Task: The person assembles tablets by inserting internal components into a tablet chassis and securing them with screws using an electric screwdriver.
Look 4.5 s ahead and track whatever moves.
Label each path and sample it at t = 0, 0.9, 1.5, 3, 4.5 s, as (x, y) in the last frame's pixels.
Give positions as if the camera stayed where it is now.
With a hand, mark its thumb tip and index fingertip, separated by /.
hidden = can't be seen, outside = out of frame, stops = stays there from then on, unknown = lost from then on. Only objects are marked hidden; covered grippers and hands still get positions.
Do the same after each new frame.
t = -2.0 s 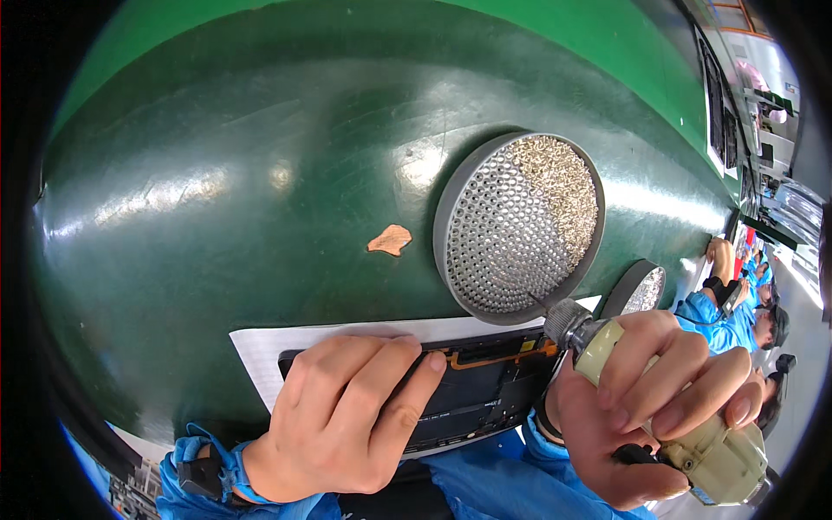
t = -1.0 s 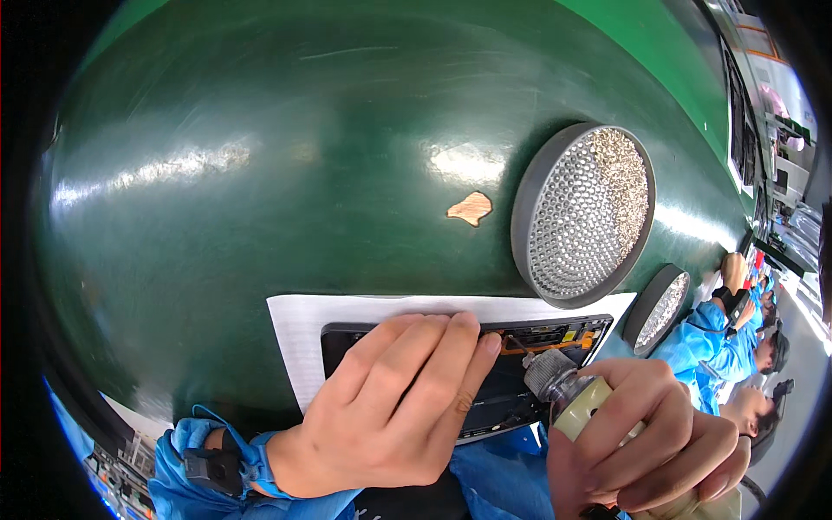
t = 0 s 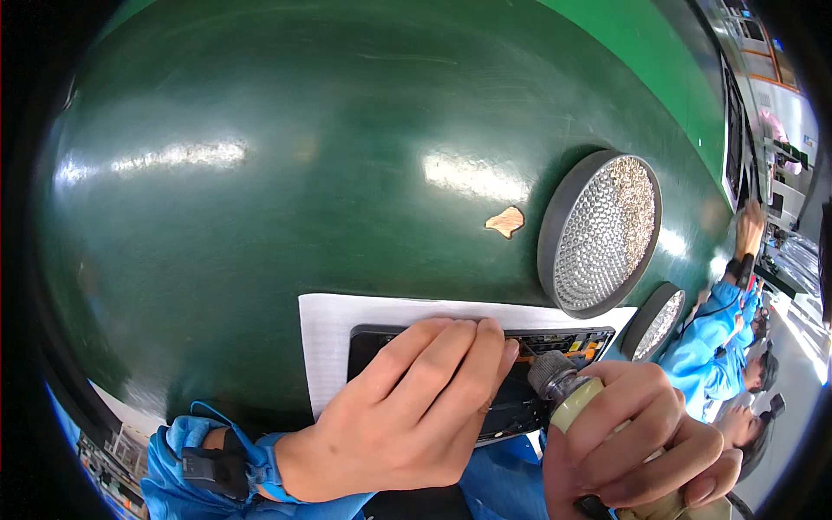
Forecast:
pale green electric screwdriver: (634, 448) (699, 406) (704, 388) (628, 465) (662, 500)
left hand: (472, 386)/(495, 352) (438, 391)/(488, 352) (451, 386)/(484, 348) (485, 375)/(494, 350) (515, 436)/(533, 403)
right hand: outside/(732, 494) (741, 457)/(765, 411) (687, 487)/(758, 389) outside/(734, 493) outside

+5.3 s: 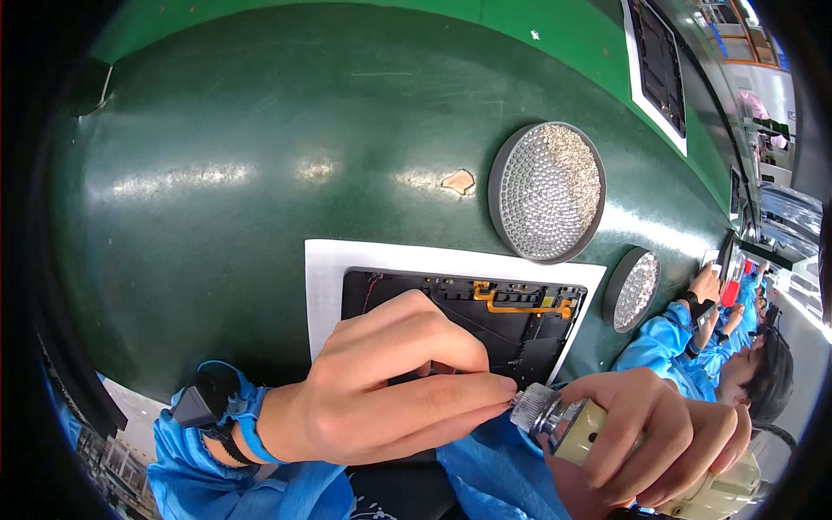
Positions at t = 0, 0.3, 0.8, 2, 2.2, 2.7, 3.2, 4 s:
pale green electric screwdriver: (643, 461) (629, 470) (653, 486) (630, 495) (629, 498) (605, 391) (592, 377) (635, 450)
left hand: (486, 412)/(510, 389) (474, 401)/(497, 389) (456, 355)/(466, 375) (443, 373)/(455, 388) (440, 376)/(458, 385) (451, 417)/(456, 403) (450, 430)/(462, 404) (392, 398)/(404, 373)
right hand: outside/(706, 482) outside/(693, 495) unknown

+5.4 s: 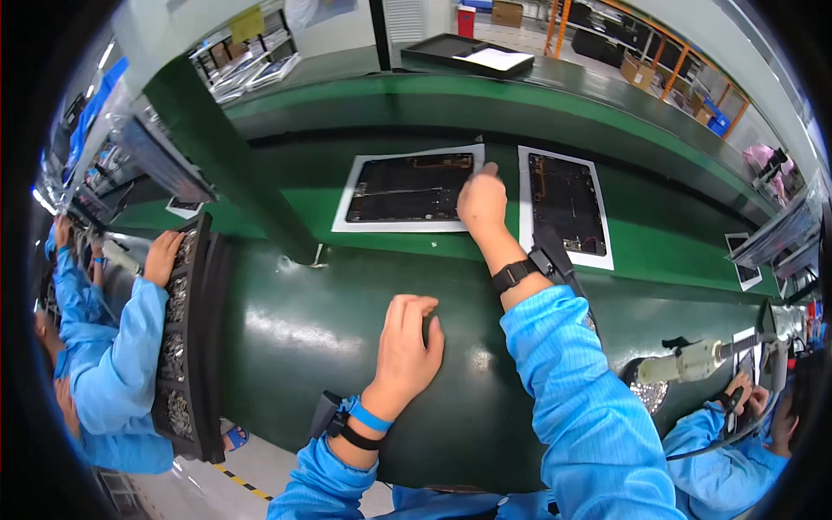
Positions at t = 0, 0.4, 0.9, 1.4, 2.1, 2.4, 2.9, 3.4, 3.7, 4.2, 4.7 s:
pale green electric screwdriver: (686, 363) (686, 363) (686, 363) (686, 363) (686, 363) (686, 363) (685, 353) (693, 391) (693, 393) (693, 390) (683, 417)
black tablet chassis on white sheet: (410, 188) (386, 189) (386, 189) (386, 189) (386, 189) (386, 189) (386, 189) hidden hidden hidden hidden
black tablet chassis on white sheet: (566, 205) (556, 203) (527, 204) (477, 382) (528, 425) (539, 430) stops
left hand: (426, 317)/(427, 301) (460, 349)/(466, 336) (491, 328)/(495, 312) (407, 413)/(410, 388) (469, 437)/(462, 412) (505, 408)/(513, 382) (526, 410)/(544, 381) (513, 413)/(540, 383) (511, 413)/(537, 383) (511, 413)/(537, 383) (517, 418)/(543, 383)
right hand: (481, 178)/(492, 173) (594, 212)/(599, 208) (564, 212)/(563, 224) (539, 454)/(540, 454) (590, 431)/(601, 434) (651, 367)/(695, 355) (695, 364)/(723, 355) (686, 391)/(703, 356) (687, 387)/(700, 355) (685, 385)/(697, 351) (669, 416)/(683, 354)

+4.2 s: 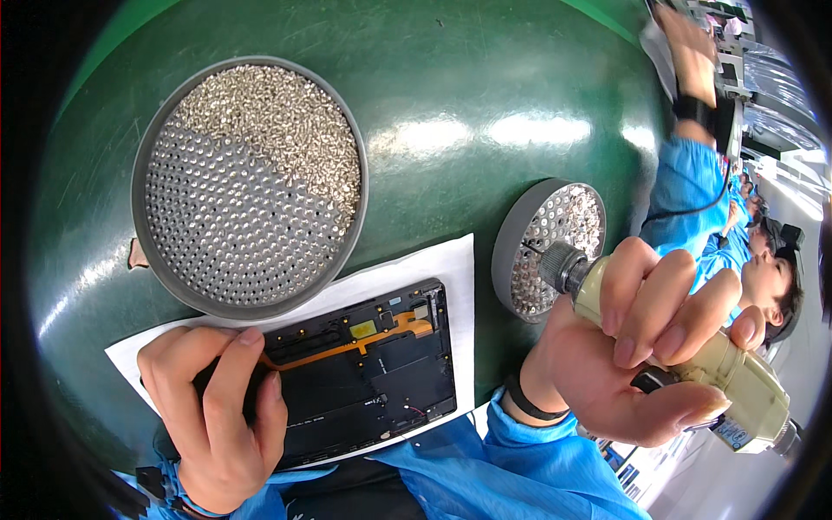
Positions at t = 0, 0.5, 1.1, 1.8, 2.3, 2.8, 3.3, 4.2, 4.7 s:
pale green electric screwdriver: (679, 346) (623, 442) (575, 434) outside outside outside outside (374, 516) outside
left hand: (246, 383)/(247, 333) (266, 385)/(258, 334) (272, 385)/(261, 333) (261, 399)/(246, 366) (260, 398)/(258, 378) (259, 395)/(251, 369) (258, 405)/(251, 365) (269, 412)/(256, 377) (269, 405)/(251, 370)
right hand: (694, 469)/(751, 320) outside/(755, 446) outside/(750, 465) unknown

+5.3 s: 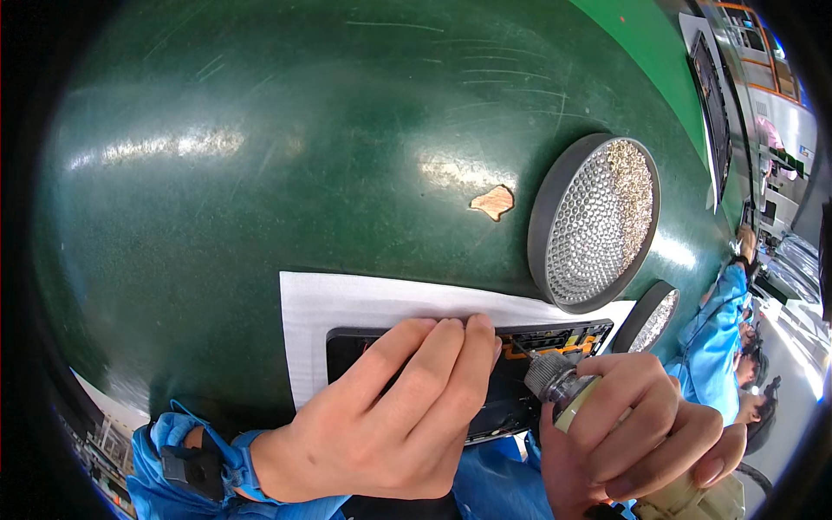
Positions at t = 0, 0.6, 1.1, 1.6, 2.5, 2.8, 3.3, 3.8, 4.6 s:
pale green electric screwdriver: (630, 448) (627, 447) (646, 447) (704, 395) (651, 462) (642, 444) (636, 447) (673, 453) (785, 418)
black tablet chassis on white sheet: (487, 387) (487, 387) (487, 387) (487, 387) (487, 387) (487, 387) (487, 387) (487, 387) (468, 408)
left hand: (453, 382)/(474, 349) (461, 375)/(477, 350) (458, 374)/(480, 347) (439, 389)/(479, 344) (462, 383)/(493, 351) (465, 377)/(482, 346) (466, 372)/(469, 347) (419, 403)/(474, 370) (304, 376)/(255, 315)
right hand: (620, 490)/(616, 460) outside/(740, 475) outside/(709, 465) outside/(776, 387) unknown

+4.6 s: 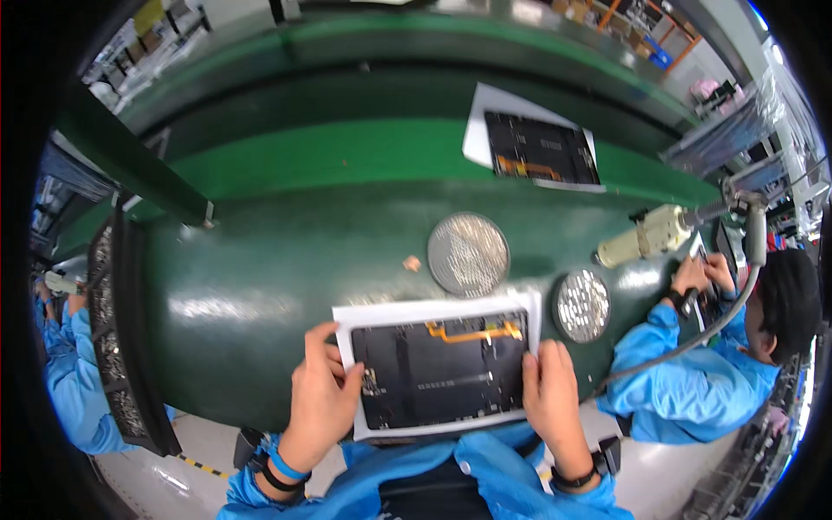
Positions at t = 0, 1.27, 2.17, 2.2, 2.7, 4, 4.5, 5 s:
pale green electric screwdriver: (646, 235) (646, 235) (646, 235) (646, 235) (646, 235) (646, 235) (622, 265) (645, 311)
black tablet chassis on white sheet: (439, 368) (257, 135) (257, 135) (257, 135) (257, 135) (257, 135) (257, 135) hidden
black tablet chassis on white sheet: (539, 148) (510, 150) (388, 150) (378, 162) (316, 379) (425, 359) (452, 358) (460, 357)
left hand: (354, 368)/(331, 324) (355, 299)/(358, 279) (400, 262)/(393, 231) (386, 255)/(385, 232) (245, 412)/(255, 381) (333, 359)/(320, 326) (363, 359)/(349, 316) (407, 337)/(415, 299)
right hand: (530, 358)/(537, 361) (572, 144)/(594, 151) (434, 181)/(439, 167) (419, 204)/(430, 187) (401, 467)/(403, 454) (518, 354)/(534, 351) (601, 264)/(642, 241) (652, 316)/(687, 299)

